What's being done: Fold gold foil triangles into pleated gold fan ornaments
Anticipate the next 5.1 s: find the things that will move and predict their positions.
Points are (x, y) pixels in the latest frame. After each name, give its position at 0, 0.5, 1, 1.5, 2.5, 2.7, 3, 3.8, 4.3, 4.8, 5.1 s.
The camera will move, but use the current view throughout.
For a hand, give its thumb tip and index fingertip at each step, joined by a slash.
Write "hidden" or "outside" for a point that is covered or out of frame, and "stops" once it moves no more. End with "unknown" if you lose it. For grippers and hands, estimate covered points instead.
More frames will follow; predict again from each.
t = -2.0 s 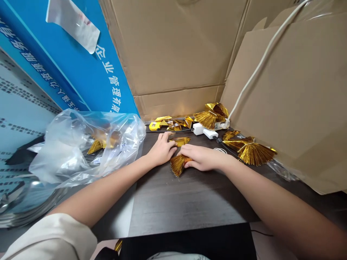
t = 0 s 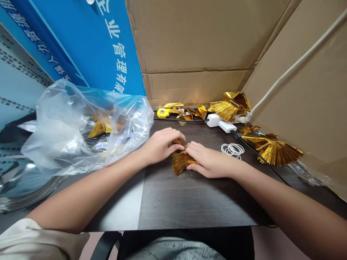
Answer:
pleated stack of gold foil triangles: (181, 162) (180, 161) (181, 160) (182, 158) (182, 157) (182, 157) (181, 157) (188, 149) (191, 148) (195, 157) (194, 159)
gold foil triangle: (177, 142) (176, 128) (177, 144) (179, 147) hidden hidden hidden hidden hidden hidden hidden
gold foil triangle: hidden hidden hidden hidden hidden hidden hidden (187, 114) (187, 120) (184, 143) (183, 143)
left hand: (182, 146)/(182, 142) (171, 133)/(176, 131) (179, 147)/(185, 136) (179, 148)/(181, 147) (179, 148)/(180, 148) (178, 148)/(181, 148) (177, 148)/(182, 148) (180, 116)/(183, 117) (177, 122)/(178, 122) (176, 147)/(178, 148) (174, 146)/(180, 141)
right hand: (186, 167)/(182, 159) (186, 164)/(180, 156) (186, 164)/(180, 155) (187, 162)/(182, 154) (186, 162)/(177, 139) (186, 161)/(176, 138) (186, 160)/(176, 138) (192, 153)/(184, 135) (196, 152)/(186, 135) (201, 162)/(188, 144) (200, 163)/(187, 148)

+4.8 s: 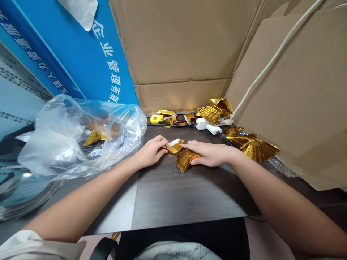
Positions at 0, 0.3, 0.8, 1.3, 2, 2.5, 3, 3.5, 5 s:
pleated stack of gold foil triangles: (185, 159) (184, 160) (184, 160) (183, 160) (182, 161) (177, 165) (174, 169) (173, 167) (176, 161)
gold foil triangle: (175, 147) (174, 146) (174, 146) (175, 148) (172, 149) (166, 152) (161, 143) (167, 147) (168, 146)
left hand: (167, 150)/(169, 151) (166, 149)/(171, 144) (166, 147)/(170, 145) (169, 148)/(174, 147) (166, 145)/(167, 147) (160, 146)/(159, 145) (163, 136)/(164, 131) (171, 149)/(175, 141) (167, 148)/(171, 141)
right hand: (190, 163)/(178, 147) (189, 163)/(177, 151) (189, 165)/(179, 155) (188, 165)/(179, 154) (187, 165)/(177, 153) (183, 170)/(172, 158) (179, 173)/(169, 162) (179, 171)/(170, 160) (181, 166)/(173, 155)

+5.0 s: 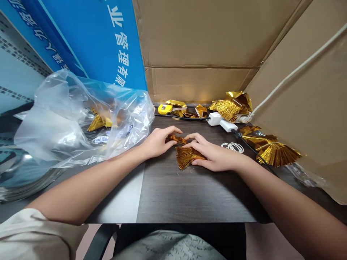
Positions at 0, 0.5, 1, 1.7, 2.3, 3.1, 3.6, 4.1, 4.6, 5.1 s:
pleated stack of gold foil triangles: (185, 157) (186, 153) (185, 152) (184, 152) (184, 152) (190, 148) (192, 150) stops
gold foil triangle: (190, 114) (190, 114) (190, 114) (190, 114) (190, 114) (192, 111) (184, 130) (180, 137) (182, 139) (183, 140)
left hand: (175, 142)/(182, 134) (179, 143)/(185, 138) (179, 142)/(182, 142) (180, 143)/(183, 144) (179, 144)/(184, 146) (182, 111)/(187, 112) (177, 126)/(176, 129) (176, 133)/(173, 137) (177, 139)/(179, 137) (179, 141)/(183, 139)
right hand: (191, 163)/(182, 150) (191, 159)/(183, 149) (190, 159)/(182, 144) (189, 156)/(179, 136) (190, 155)/(182, 146) (195, 151)/(188, 143) (198, 154)/(190, 144) stops

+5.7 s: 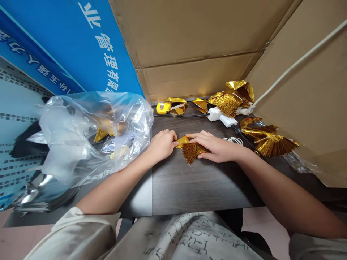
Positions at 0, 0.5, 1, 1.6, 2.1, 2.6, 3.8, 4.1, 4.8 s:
pleated stack of gold foil triangles: (192, 152) (190, 155) (187, 155) (186, 151) (188, 150) (188, 149) (187, 148) (189, 146) (191, 143)
gold foil triangle: (182, 142) (182, 141) (179, 124) (185, 135) (185, 139) (184, 140) hidden hidden hidden
left hand: (176, 143)/(175, 141) (175, 142)/(172, 141) (180, 130)/(176, 131) (187, 139)/(184, 138) (182, 141)/(180, 142) (181, 139)/(183, 139) (183, 142)/(185, 142) (192, 157)/(187, 136) (188, 149)/(185, 132)
right hand: (197, 157)/(188, 146) (196, 158)/(188, 149) (193, 157)/(185, 148) (191, 156)/(185, 147) (192, 155)/(186, 145) (192, 154)/(186, 144) (190, 153)/(181, 137) (190, 151)/(182, 132) (191, 148)/(189, 132)

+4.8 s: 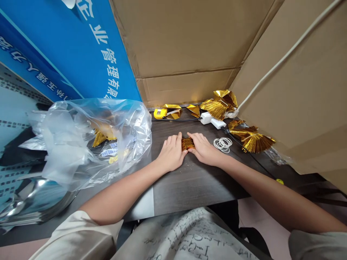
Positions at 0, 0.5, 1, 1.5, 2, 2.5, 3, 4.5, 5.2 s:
left hand: (186, 150)/(182, 134) (185, 150)/(181, 133) (186, 150)/(180, 133) (186, 150)/(179, 133) (186, 152)/(180, 134) (187, 157)/(179, 136) (188, 156)/(181, 136) (183, 141)/(181, 136) (174, 120)/(175, 121)
right hand: (188, 149)/(185, 134) (188, 148)/(186, 131) (188, 148)/(186, 132) (188, 147)/(185, 132) (187, 148)/(186, 131) (187, 148)/(186, 131) (187, 148)/(186, 130) (188, 149)/(188, 145) (195, 152)/(193, 148)

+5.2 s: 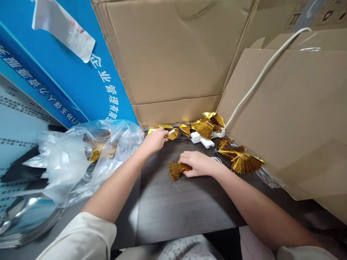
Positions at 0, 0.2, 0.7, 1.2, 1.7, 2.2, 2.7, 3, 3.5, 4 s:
pleated stack of gold foil triangles: (177, 170) (178, 174) (177, 174) (176, 174) (176, 172) (177, 170) (175, 171) (173, 171) (171, 170) (170, 171)
gold foil triangle: (172, 134) (171, 154) (171, 156) (171, 157) (172, 158) (172, 159) (168, 160) (168, 155) stops
left hand: (165, 140)/(167, 140) (163, 155)/(165, 157) (165, 160)/(168, 160) (164, 158)/(168, 155) (166, 159)/(169, 159) (165, 157)/(166, 158) (162, 156)/(160, 157) (163, 153)/(165, 154) (169, 154)/(167, 158) (164, 154)/(169, 146)
right hand: (184, 172)/(182, 167) (185, 174)/(181, 169) (184, 176)/(178, 170) (184, 175)/(177, 170) (183, 174)/(178, 168) (184, 174)/(177, 163) (182, 175)/(177, 168) (179, 175)/(175, 166) (176, 174)/(172, 167) (175, 174)/(172, 166)

